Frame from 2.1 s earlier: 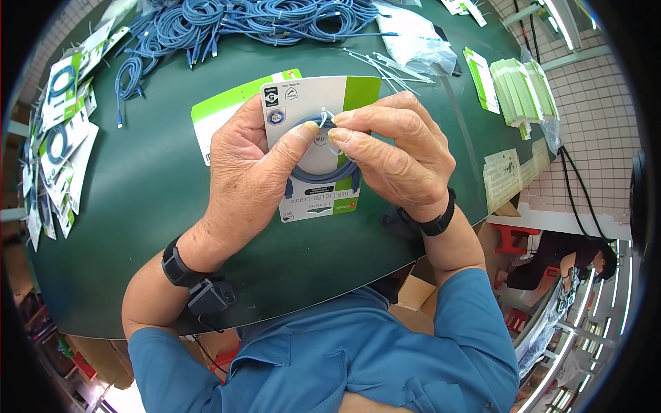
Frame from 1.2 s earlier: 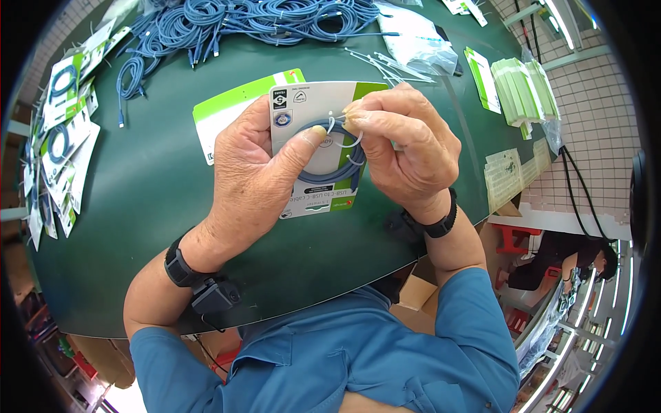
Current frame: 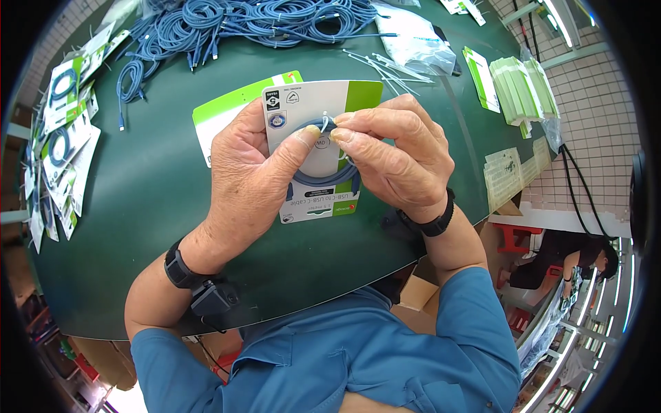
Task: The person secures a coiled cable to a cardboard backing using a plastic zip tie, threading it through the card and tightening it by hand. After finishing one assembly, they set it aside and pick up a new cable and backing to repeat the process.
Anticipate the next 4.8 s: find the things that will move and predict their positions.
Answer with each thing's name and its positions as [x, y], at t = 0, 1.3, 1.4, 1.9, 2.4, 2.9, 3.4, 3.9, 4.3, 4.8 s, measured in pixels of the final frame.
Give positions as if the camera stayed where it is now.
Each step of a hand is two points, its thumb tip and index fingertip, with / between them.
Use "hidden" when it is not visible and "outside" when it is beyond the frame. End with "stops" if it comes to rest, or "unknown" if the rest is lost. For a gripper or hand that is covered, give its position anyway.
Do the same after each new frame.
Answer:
backing card with coiled blue cable: [321, 152] [334, 167] [333, 168] [331, 167] [320, 167] [309, 167] [299, 139] [304, 132] [323, 110] [328, 116]
white plastic zip tie: [327, 124] [342, 154] [340, 157] [337, 159] [320, 151] [307, 128] [292, 101] [296, 86] [332, 69] [333, 77]
left hand: [311, 131]/[311, 100] [327, 155]/[322, 116] [323, 160]/[319, 116] [320, 160]/[311, 117] unknown
right hand: [339, 140]/[337, 135] [385, 91]/[377, 82] [353, 102]/[342, 104] [353, 129]/[334, 130] [327, 112]/[331, 106] [342, 97]/[350, 88] [312, 119]/[305, 95] [321, 111]/[316, 88] [350, 85]/[340, 80] [353, 84]/[343, 79]

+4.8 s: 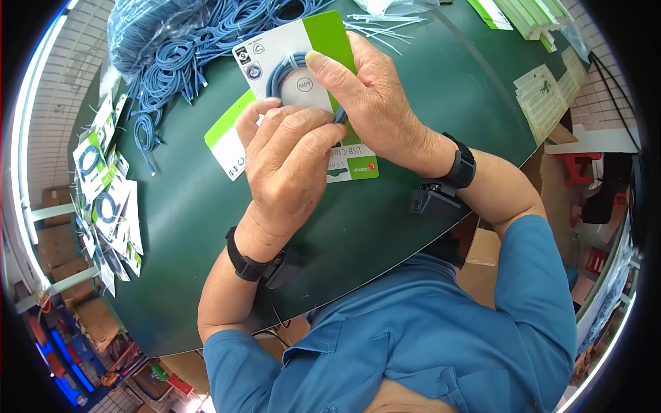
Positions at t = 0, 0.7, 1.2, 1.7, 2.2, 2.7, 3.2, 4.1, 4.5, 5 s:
backing card with coiled blue cable: [308, 98] [349, 86] [86, 154] [92, 165] stops
coiled blue cable: hidden hidden hidden hidden hidden [149, 129] [92, 149] [275, 107] [281, 119] [301, 53]
left hand: [327, 132]/[336, 124] [354, 160]/[355, 144] [104, 174]/[106, 164] [112, 194]/[112, 191] [129, 139]/[126, 134] [157, 135]/[148, 145] [86, 144]/[96, 146] [257, 87]/[273, 86] [274, 100]/[266, 88] [301, 104]/[270, 78]
right hand: [311, 59]/[308, 57] [350, 50]/[331, 37] [328, 60]/[309, 61] [313, 91]/[301, 91] [312, 89]/[302, 92] [312, 90]/[304, 95] [302, 105]/[295, 109] [306, 83]/[290, 95] [306, 85]/[289, 106] [336, 40]/[308, 55]

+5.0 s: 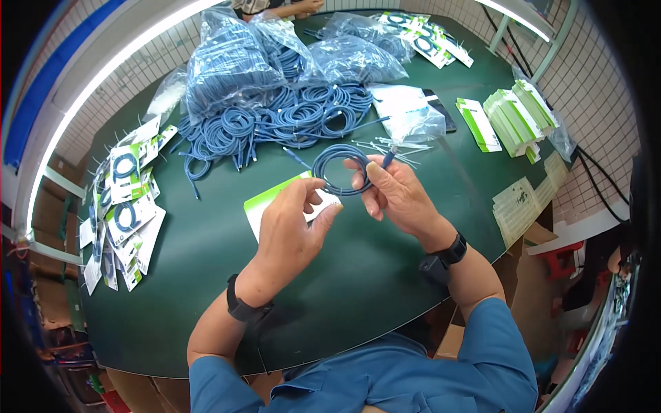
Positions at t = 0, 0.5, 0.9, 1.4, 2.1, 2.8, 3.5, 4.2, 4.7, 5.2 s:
coiled blue cable: [342, 169] [326, 183] [321, 230] [319, 249] [318, 245] [325, 247] [324, 252] [329, 203] stops
left hand: [334, 206]/[317, 181] [320, 186]/[315, 175] [320, 225]/[323, 208] [314, 243]/[319, 229] [312, 235]/[324, 220] [319, 237]/[324, 229] [319, 242]/[323, 239] [315, 218]/[279, 168] [360, 227]/[355, 175] [346, 224]/[348, 210]
right hand: [368, 167]/[345, 171] [355, 178]/[334, 179] [340, 221]/[337, 238] [329, 251]/[336, 265] [329, 234]/[327, 256] [330, 239]/[343, 259] [325, 248]/[345, 267] [338, 197]/[346, 226] [343, 185]/[340, 201] [343, 188]/[333, 171]

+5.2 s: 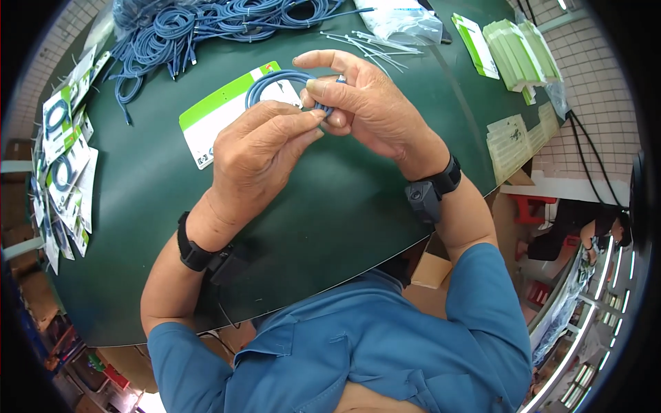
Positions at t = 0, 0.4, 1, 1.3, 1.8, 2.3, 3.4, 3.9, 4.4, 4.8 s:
coiled blue cable: [287, 98] [273, 97] [299, 124] [289, 142] [272, 115] [322, 57] [294, 59] [328, 45] [286, 81] [266, 116]
white and green backing card: [232, 114] [232, 114] [232, 114] [232, 114] [232, 114] [259, 99] [239, 115] [297, 162] [287, 147] [240, 196]
left hand: [311, 134]/[316, 115] [298, 135]/[306, 118] [296, 176]/[313, 164] [288, 194]/[303, 186] [270, 169]/[278, 160] [249, 140]/[230, 90] [209, 96]/[213, 88] [275, 171]/[267, 168] [273, 153]/[269, 148] [263, 213]/[273, 191]
right hand: [309, 83]/[295, 63] [316, 117]/[301, 58] [330, 160]/[324, 141] [330, 185]/[321, 163] [308, 152]/[300, 141] [327, 96]/[327, 82] [300, 99]/[304, 81] [327, 101]/[340, 82] [287, 122]/[288, 109] [275, 156]/[276, 144]

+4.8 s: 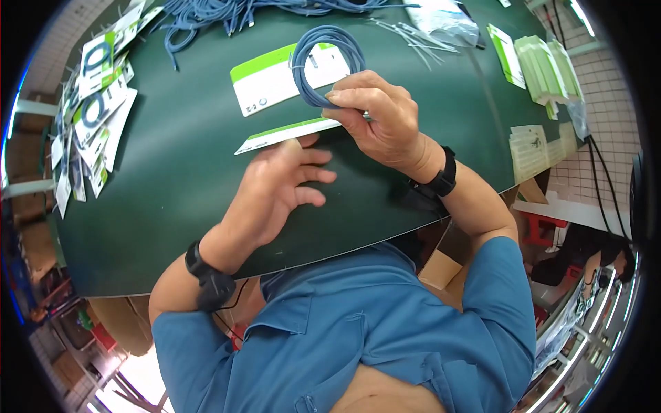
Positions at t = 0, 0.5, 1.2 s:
coiled blue cable: [328, 67] [325, 51] [334, 50]
white and green backing card: [289, 134] [303, 91] [323, 64]
left hand: [309, 153]/[318, 139] [307, 119]/[318, 103] [328, 69]/[337, 63]
right hand: [328, 106]/[336, 90] [338, 105]/[340, 81] [337, 96]/[338, 76]

